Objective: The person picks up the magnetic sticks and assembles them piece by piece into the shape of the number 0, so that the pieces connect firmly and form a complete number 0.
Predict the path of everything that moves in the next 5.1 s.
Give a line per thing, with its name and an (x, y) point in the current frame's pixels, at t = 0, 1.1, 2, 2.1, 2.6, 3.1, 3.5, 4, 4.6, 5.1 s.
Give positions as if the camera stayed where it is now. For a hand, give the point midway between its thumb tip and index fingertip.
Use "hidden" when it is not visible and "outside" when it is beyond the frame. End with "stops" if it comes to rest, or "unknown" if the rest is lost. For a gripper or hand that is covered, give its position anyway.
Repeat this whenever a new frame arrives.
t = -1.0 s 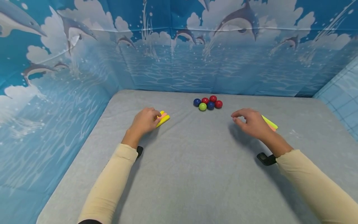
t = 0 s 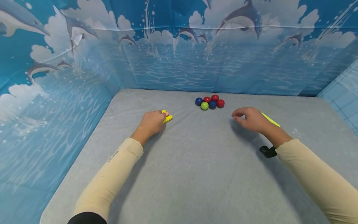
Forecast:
yellow magnetic stick: (167, 119) (204, 117) (210, 118) stops
red magnetic ball: (220, 103) (220, 103) (220, 103) (220, 103) (220, 103) (225, 105) (226, 108) (227, 113) (224, 116) (224, 116)
left hand: (169, 120) (207, 116) (213, 118) (213, 118) stops
right hand: (238, 117) (237, 116) (237, 113) (237, 112) (232, 105) (230, 106) (231, 108) (231, 114) (229, 115) (228, 116)

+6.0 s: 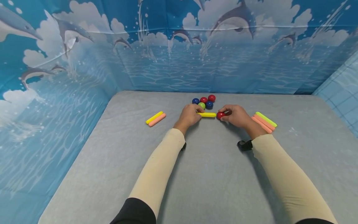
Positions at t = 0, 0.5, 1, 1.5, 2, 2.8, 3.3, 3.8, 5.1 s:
blue magnetic ball: (196, 101) (196, 101) (196, 101) (196, 101) (196, 101) (196, 101) (196, 103) (193, 106) (185, 114)
left hand: (208, 114) (209, 114) (209, 115) (188, 108) (176, 106) (192, 105) (200, 104) (199, 105) (193, 114)

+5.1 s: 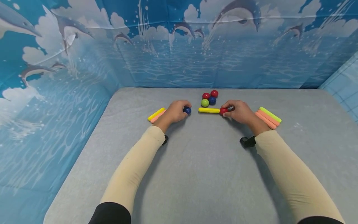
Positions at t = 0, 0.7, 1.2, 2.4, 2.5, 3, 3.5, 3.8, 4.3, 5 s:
left hand: (195, 110) (197, 111) (199, 110) (198, 110) (198, 110) (198, 109) (186, 108) (174, 111) (164, 115) (167, 117)

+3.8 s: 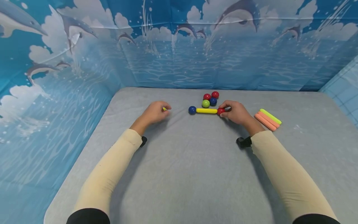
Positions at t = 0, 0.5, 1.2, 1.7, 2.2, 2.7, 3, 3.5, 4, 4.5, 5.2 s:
salmon-pink magnetic stick: (161, 116) (161, 116) (164, 116) (167, 117) (174, 117) (186, 119) (188, 119) (191, 119) stops
left hand: (176, 111) (166, 115) (169, 117) (171, 118) (181, 112) (192, 113) (195, 113) (197, 114) (198, 115) (192, 113) (192, 108)

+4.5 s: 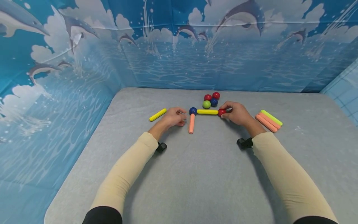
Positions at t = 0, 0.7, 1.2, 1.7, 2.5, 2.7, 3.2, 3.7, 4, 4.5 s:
left hand: (192, 114) (192, 110) (197, 109) stops
right hand: (226, 113) (226, 114) (226, 114) (226, 114) (226, 113) (225, 111) (222, 102) (218, 104) (219, 103) (216, 106)

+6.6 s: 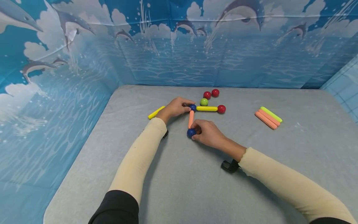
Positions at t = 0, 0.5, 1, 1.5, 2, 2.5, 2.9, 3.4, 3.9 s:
left hand: (198, 106) (198, 106) (198, 106) (198, 106) (199, 106) (199, 106) (199, 105) (198, 104) (183, 101)
right hand: (197, 134) (196, 133) (196, 133) (197, 133) (197, 133) (209, 127) (227, 116) (218, 112) (203, 107)

